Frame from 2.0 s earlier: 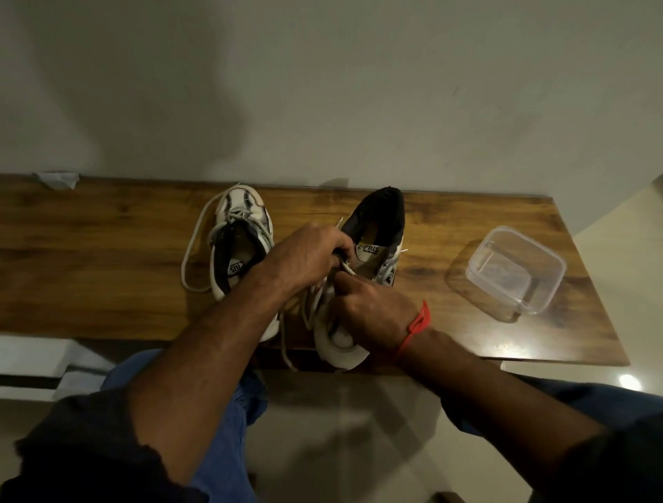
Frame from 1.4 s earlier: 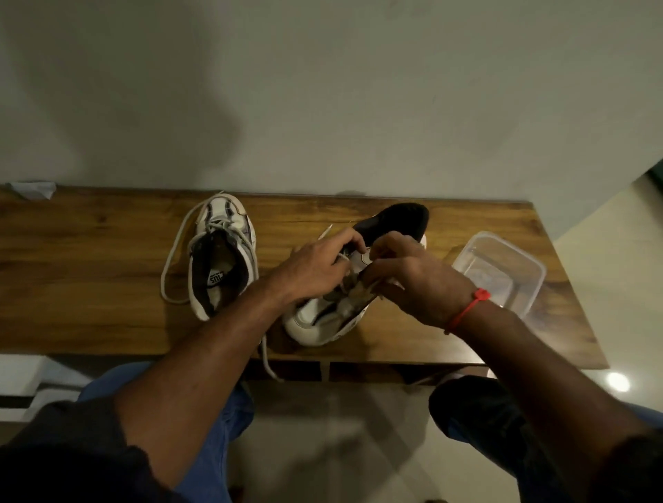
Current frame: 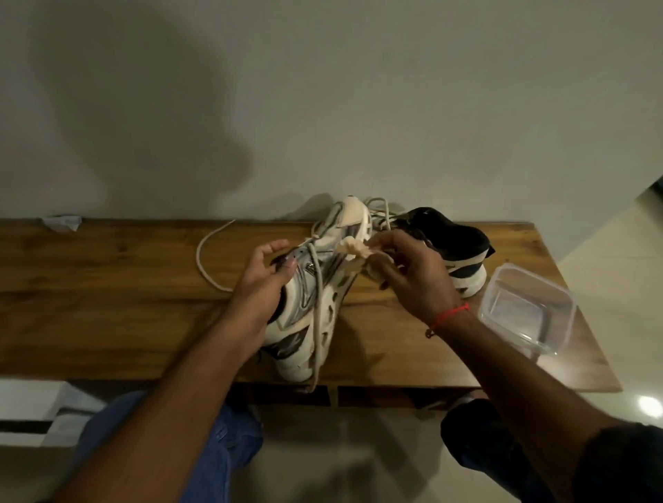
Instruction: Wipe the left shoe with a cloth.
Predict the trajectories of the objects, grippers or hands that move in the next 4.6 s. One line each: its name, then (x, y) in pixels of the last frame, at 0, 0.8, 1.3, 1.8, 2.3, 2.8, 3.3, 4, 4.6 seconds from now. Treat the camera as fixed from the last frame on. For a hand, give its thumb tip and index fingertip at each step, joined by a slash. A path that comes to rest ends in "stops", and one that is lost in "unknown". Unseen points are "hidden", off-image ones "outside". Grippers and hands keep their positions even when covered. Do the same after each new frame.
white and grey sneaker: (314, 292) (331, 292) (336, 292) (336, 293) (336, 301) (336, 300) (336, 304) (331, 308) (322, 326)
small crumpled beige cloth: (355, 250) (348, 291) (353, 335) (372, 271) (356, 253) (320, 285) (317, 294) (321, 294) (368, 271)
left hand: (297, 261)/(292, 240) (303, 266)/(317, 257) (301, 254)/(324, 256) (317, 263)/(327, 255) (312, 253)/(334, 254) (301, 246)/(335, 259) (299, 235)/(345, 256) (327, 253)/(345, 271) (320, 277)/(332, 280)
right hand: (377, 254)/(369, 242) (356, 267)/(360, 281) (343, 316)/(348, 326) (375, 249)/(367, 261) (358, 243)/(343, 235) (335, 295)/(323, 285) (333, 301)/(320, 291) (335, 301)/(328, 292) (378, 274)/(372, 266)

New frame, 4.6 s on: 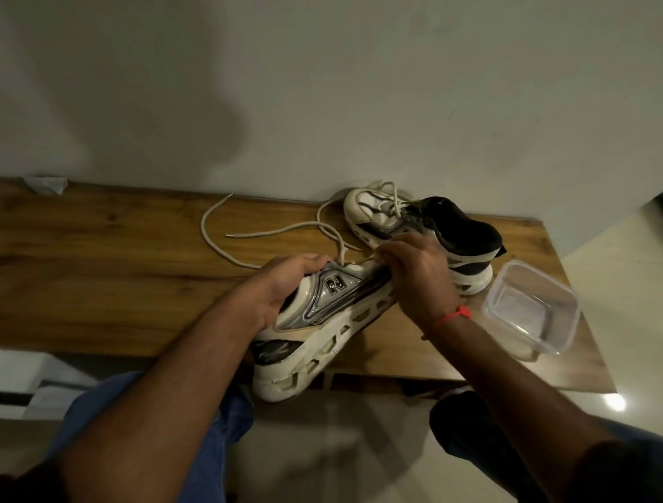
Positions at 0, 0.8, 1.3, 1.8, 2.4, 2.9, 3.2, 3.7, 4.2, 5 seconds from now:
white and grey sneaker: (326, 311) (328, 312) (324, 309) (323, 311) (317, 290) (329, 289) (333, 311) (322, 304) (321, 280) (311, 296)
small crumpled beige cloth: (377, 256) (405, 264) (375, 256) (365, 275) (302, 311) (288, 318) (340, 262) (338, 271) (287, 305) (304, 295)
left hand: (327, 260)/(338, 264) (336, 259)/(355, 260) (330, 252)/(345, 253) (332, 256)/(350, 259) (307, 249)/(323, 254) (310, 239)/(332, 256) (312, 220)/(348, 256) (321, 257)/(320, 285) (319, 227)/(320, 261) (310, 231)/(327, 263)
right hand: (387, 261)/(381, 252) (411, 254)/(403, 252) (388, 262)/(379, 253) (373, 273)/(366, 267) (313, 319)/(307, 307) (298, 327)/(292, 317) (351, 267)/(346, 262) (351, 267)/(341, 261) (300, 318)/(296, 299) (317, 305)/(312, 293)

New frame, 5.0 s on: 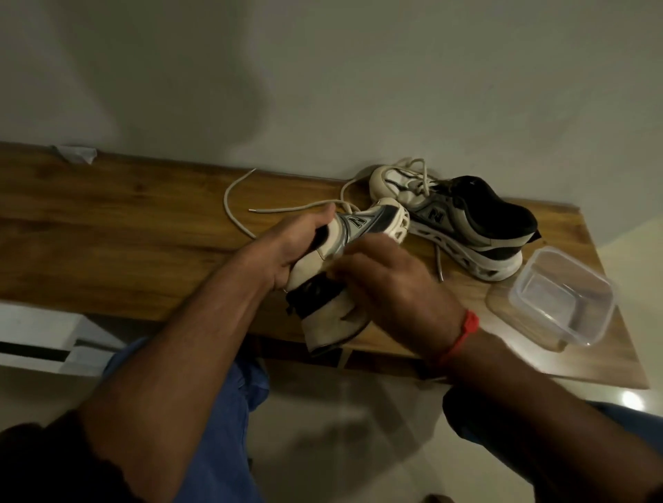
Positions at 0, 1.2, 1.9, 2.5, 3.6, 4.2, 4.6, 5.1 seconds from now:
white and grey sneaker: (334, 272) (339, 275) (343, 274) (350, 287) (341, 279) (339, 270) (334, 268) (364, 225)
small crumpled beige cloth: (329, 269) (331, 264) (329, 268) (385, 232) (408, 235) (375, 274) (376, 268) (456, 180)
left hand: (335, 206)/(351, 240) (341, 202)/(345, 239) (332, 176)/(353, 233) (351, 192)/(368, 242) (364, 230)/(363, 257) (365, 281)/(359, 253) (333, 312)/(330, 297) (374, 214)/(377, 188)
right hand: (342, 280)/(338, 267) (347, 261)/(341, 252) (342, 267)/(337, 256) (396, 229)/(391, 225) (418, 231)/(415, 224) (371, 265)/(370, 260) (375, 260)/(374, 257) (478, 170)/(465, 164)

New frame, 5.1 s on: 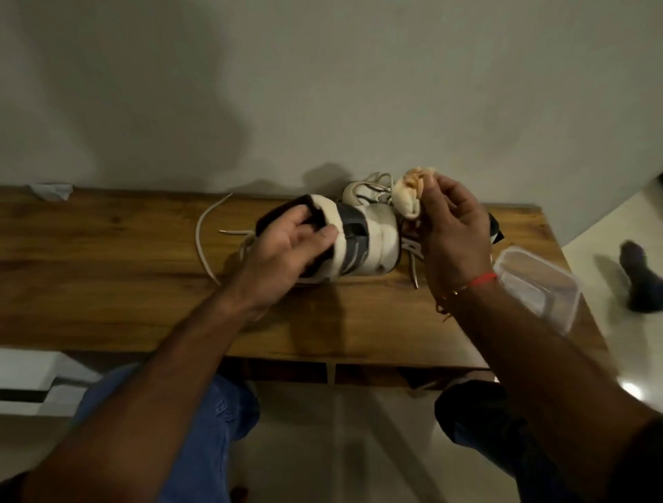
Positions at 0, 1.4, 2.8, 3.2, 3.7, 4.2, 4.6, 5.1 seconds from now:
white and grey sneaker: (326, 241) (321, 237) (328, 234) (324, 241) (333, 259) (312, 269) (317, 297) (322, 292)
small crumpled beige cloth: (411, 192) (346, 239) (370, 193) (327, 245) (343, 208) (329, 267) (319, 246) (302, 304)
left hand: (334, 230)/(336, 205) (320, 216)/(319, 192) (370, 267)/(343, 192) (304, 199)/(310, 184) (317, 207)/(332, 200) (289, 201)/(296, 204) (309, 219)/(321, 229) (295, 199)/(335, 230)
right hand: (428, 181)/(418, 177) (351, 229)/(355, 224) (388, 197)/(388, 186) (339, 255)/(340, 243) (363, 206)/(364, 193) (333, 275)/(333, 267) (329, 242)/(327, 237) (309, 308)/(310, 303)

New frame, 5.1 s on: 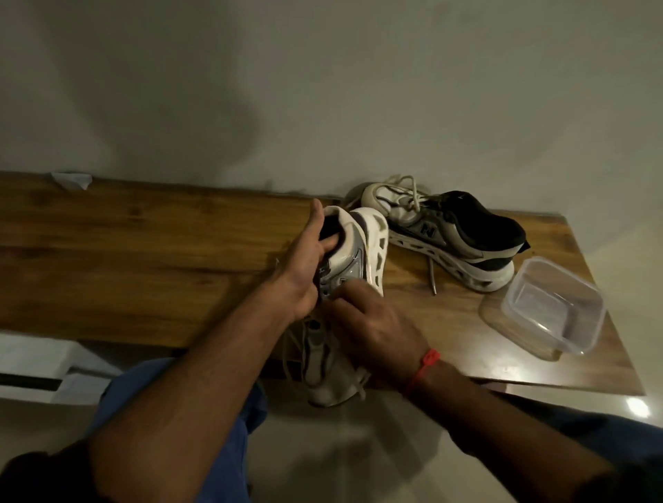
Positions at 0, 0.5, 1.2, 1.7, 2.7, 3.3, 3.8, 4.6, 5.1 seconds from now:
white and grey sneaker: (344, 296) (323, 312) (312, 316) (352, 284) (351, 299) (354, 290) (363, 295) (361, 300) (355, 287)
small crumpled beige cloth: (324, 307) (318, 344) (354, 311) (367, 247) hidden (340, 319) (366, 291) (351, 285) hidden
left hand: (322, 201)/(359, 233) (322, 202)/(346, 235) (353, 274)/(336, 297) (337, 226)/(356, 240) (334, 239)/(346, 257) (340, 233)/(348, 247) (373, 326)/(341, 342) (354, 259)/(348, 280) (340, 245)/(336, 273)
right hand: (331, 312)/(331, 307) (321, 345)/(322, 345) (352, 303)/(343, 289) (378, 252)/(372, 243) (344, 348)/(333, 354) (351, 324)/(342, 320) (375, 287)/(369, 280) (363, 282)/(358, 271) (342, 339)/(335, 332)

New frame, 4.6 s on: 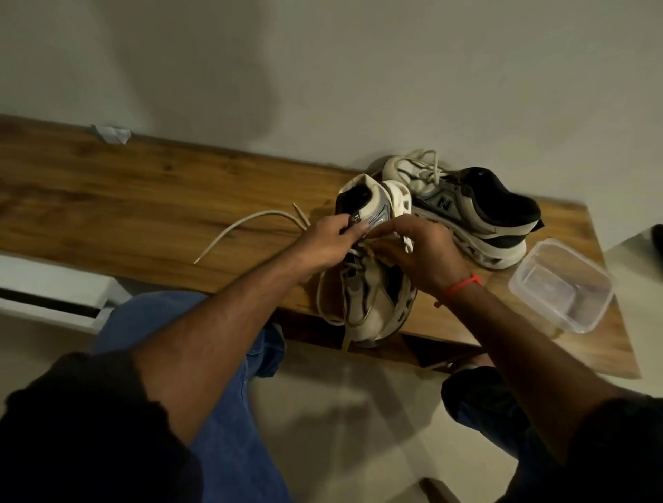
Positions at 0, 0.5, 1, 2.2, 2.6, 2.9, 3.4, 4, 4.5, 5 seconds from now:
white and grey sneaker: (373, 259) (369, 247) (365, 249) (356, 247) (360, 247) (361, 248) (349, 254) (347, 253) (347, 255) (361, 253)
small crumpled beige cloth: (365, 243) hidden hidden (353, 261) (361, 262) (379, 252) (373, 281) hidden hidden hidden
left hand: (370, 219)/(363, 240) (358, 206)/(351, 233) (359, 207)/(353, 235) (345, 203)/(343, 224) (354, 217)/(335, 247) (372, 228)/(349, 249) (349, 240)/(344, 239) (353, 240)/(346, 236) (356, 240)/(349, 239) (366, 248)/(359, 233)
right hand: (376, 240)/(373, 230) (352, 289)/(346, 283) (360, 263)/(357, 264) (363, 252)/(360, 254) (370, 261)/(367, 258) (388, 256)/(380, 249) (373, 274)/(368, 268) (319, 324)/(315, 329) (322, 301)/(320, 304) (370, 331)/(359, 338)

